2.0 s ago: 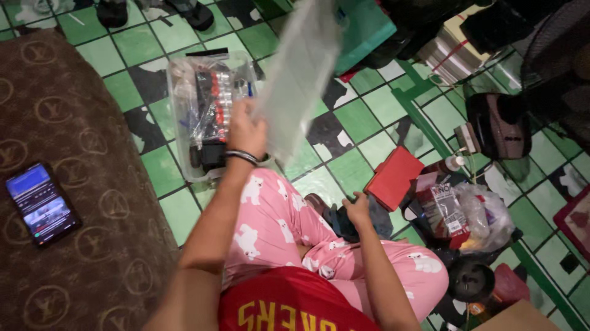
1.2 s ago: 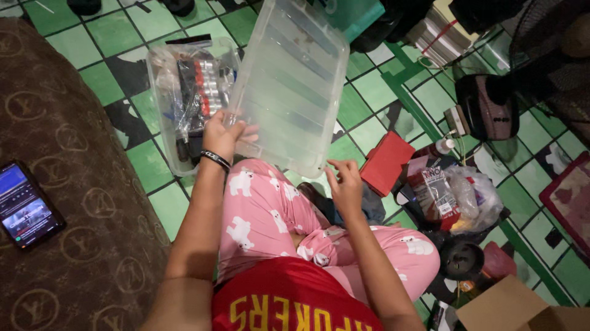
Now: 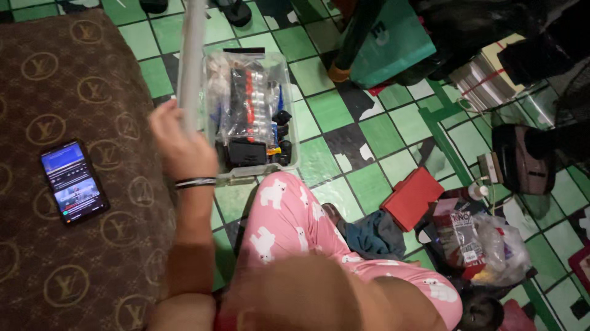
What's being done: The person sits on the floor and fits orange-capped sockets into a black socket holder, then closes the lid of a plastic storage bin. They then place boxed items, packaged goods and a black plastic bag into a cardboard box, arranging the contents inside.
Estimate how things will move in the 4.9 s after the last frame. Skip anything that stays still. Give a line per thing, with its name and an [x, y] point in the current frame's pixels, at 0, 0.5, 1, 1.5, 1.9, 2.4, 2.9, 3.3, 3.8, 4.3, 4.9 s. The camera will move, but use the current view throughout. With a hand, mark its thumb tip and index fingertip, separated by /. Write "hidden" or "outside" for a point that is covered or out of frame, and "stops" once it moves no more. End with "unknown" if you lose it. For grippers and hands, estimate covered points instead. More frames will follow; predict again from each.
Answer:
clear plastic bin lid: [192, 64] [253, 106] [249, 109] [253, 105] [251, 107] [256, 108] [250, 108] [254, 110] [251, 110] [253, 114] [254, 119]
left hand: [193, 136]/[182, 112] [285, 155]/[282, 139] [291, 153]/[285, 137] [294, 155]/[287, 132] [293, 154]/[286, 132] [298, 162]/[288, 132] [301, 168]/[289, 142] [221, 118]/[206, 97] [215, 122]/[203, 102] [219, 124]/[209, 105] [348, 172]/[336, 139]
right hand: [289, 237]/[283, 219] [327, 241]/[324, 227] [301, 146]/[304, 116] [279, 152]/[283, 132] [284, 141]/[290, 123] [282, 141]/[286, 133] [308, 134]/[309, 128] [297, 142]/[305, 123] [297, 135]/[305, 118] [298, 138]/[308, 121] [416, 225]/[417, 222]

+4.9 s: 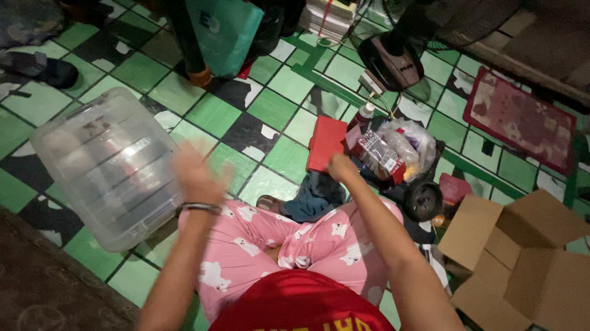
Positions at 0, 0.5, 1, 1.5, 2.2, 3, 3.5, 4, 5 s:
blue cloth: [313, 197] [308, 192] [301, 193] [312, 197] [303, 196] [298, 191] [302, 178] [299, 196] [299, 196]
open cardboard box: [516, 267] [516, 267] [516, 267] [516, 267] [531, 226] [242, 95] [206, 125] [232, 121] [225, 124]
left hand: [228, 168]/[194, 147] [310, 200]/[303, 184] [297, 187]/[289, 185] [302, 199]/[299, 176] [305, 207]/[291, 177] [296, 208]/[284, 184] [293, 196]/[293, 179] [268, 170]/[266, 152] [262, 178]/[255, 153]
right hand: [328, 170]/[328, 166] [304, 187]/[303, 180] [301, 180]/[310, 175] [479, 222]/[515, 225] [500, 241]/[511, 255] [256, 144]/[262, 139] [227, 165]/[226, 154] [440, 238]/[450, 222] [404, 130]/[408, 126]

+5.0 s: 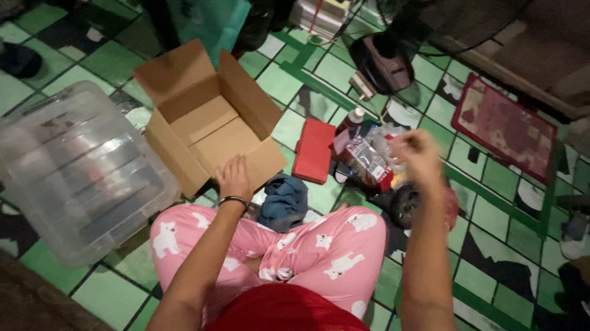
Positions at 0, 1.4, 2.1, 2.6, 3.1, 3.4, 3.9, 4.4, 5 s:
open cardboard box: [210, 124] [224, 125] [225, 124] [234, 130] stops
red and white product package: [365, 160] [329, 154] [243, 151] [253, 166] [255, 164] stops
black and blue product box: [348, 175] [348, 175] [348, 175] [348, 175] [348, 175] [348, 175] [359, 150] [365, 150] [368, 173]
left hand: [248, 181]/[242, 155] [250, 178]/[252, 157] [251, 178]/[254, 174] [255, 188]/[247, 157] [259, 191]/[245, 157] stops
right hand: [397, 144]/[401, 140] [342, 184]/[358, 158] [261, 152]/[254, 130] [270, 170]/[261, 151] [304, 164]/[297, 151] [366, 166]/[378, 157] [346, 158]/[377, 163] [350, 173]/[386, 163] [375, 201]/[396, 185]

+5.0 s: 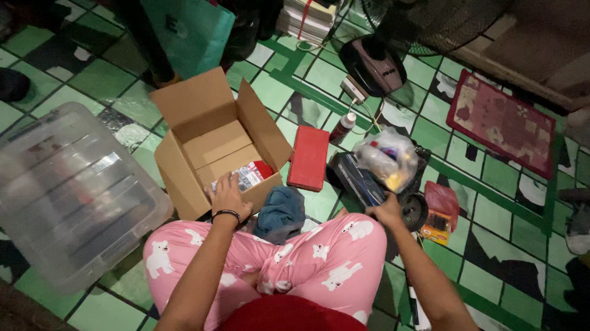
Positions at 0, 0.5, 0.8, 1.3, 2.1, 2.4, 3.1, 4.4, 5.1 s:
red and white product package: [244, 177] [243, 179] [243, 183] [239, 186] [243, 186] [246, 188] [240, 193] [195, 182] [207, 177]
black and blue product box: [360, 182] [373, 169] [288, 145] [222, 132] [217, 152] [218, 154] [227, 149] [228, 144] [224, 147]
left hand: [249, 205]/[234, 173] [247, 207]/[232, 177] [247, 209]/[230, 181] [246, 212]/[232, 180] [253, 199]/[231, 174] [237, 203]/[234, 177] [247, 196]/[227, 183] [193, 167]/[188, 177] [200, 158]/[193, 174]
right hand: [367, 210]/[389, 192] [387, 209]/[407, 173] [325, 182]/[330, 134] [260, 150]/[254, 115] [252, 162]/[240, 129] [250, 167]/[241, 134] [250, 174]/[258, 139] [245, 174]/[260, 149] [225, 178]/[251, 153]

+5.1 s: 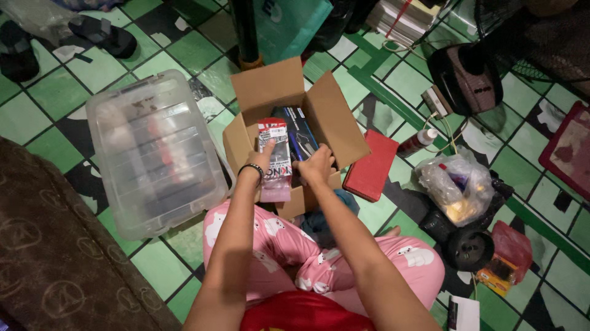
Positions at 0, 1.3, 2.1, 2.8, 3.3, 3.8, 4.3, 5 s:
open cardboard box: [286, 140] [286, 140] [286, 140] [286, 140] [307, 138] [313, 138] [312, 146] [312, 146]
red and white product package: [274, 160] [282, 148] [283, 148] [288, 165] [295, 166] [304, 167] stops
black and blue product box: [297, 134] [302, 133] [305, 132] [311, 133] [333, 153] stops
left hand: [272, 141]/[260, 154] [279, 134]/[258, 147] [289, 153]/[262, 131] [295, 162]/[286, 138] [302, 169]/[294, 138] [312, 172]/[306, 137] [312, 174]/[306, 141] [316, 176]/[309, 141]
right hand: [293, 165]/[322, 145] [303, 175]/[316, 143] [302, 170]/[309, 155] [307, 169]/[309, 161] [350, 165]/[365, 152] [347, 180]/[357, 171] [423, 201]/[429, 197] [459, 245]/[474, 246]

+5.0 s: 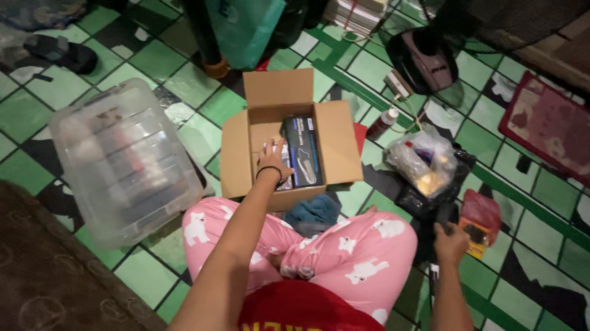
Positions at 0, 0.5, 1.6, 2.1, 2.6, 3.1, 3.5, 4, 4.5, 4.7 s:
red and white product package: [282, 168] [284, 171] [283, 167] [279, 167] [279, 170] [285, 168] [285, 167] [284, 159] stops
round black plastic disc: [446, 219] [431, 180] [284, 133] [263, 136] [262, 135] [262, 134] [266, 137] [275, 132] stops
flat white box with black edge: [434, 285] [434, 285] [434, 285] [434, 285] [434, 285] [434, 285] [434, 285] [434, 285] [454, 292] [454, 293]
left hand: [293, 172]/[282, 139] [293, 177]/[280, 142] [296, 175]/[267, 144] [292, 175]/[268, 147] [289, 168]/[268, 142] [294, 173]/[270, 147] [296, 172]/[273, 147] [296, 173]/[273, 143] [300, 172]/[281, 146] [301, 174]/[282, 147]
right hand: [435, 221]/[448, 220] [429, 199]/[437, 191] [293, 144]/[290, 140] [274, 139]/[267, 130] [270, 143]/[271, 128] [272, 139]/[270, 123] [276, 139]/[266, 129] [403, 183]/[411, 168] [434, 296]/[469, 294] [430, 300]/[464, 297]

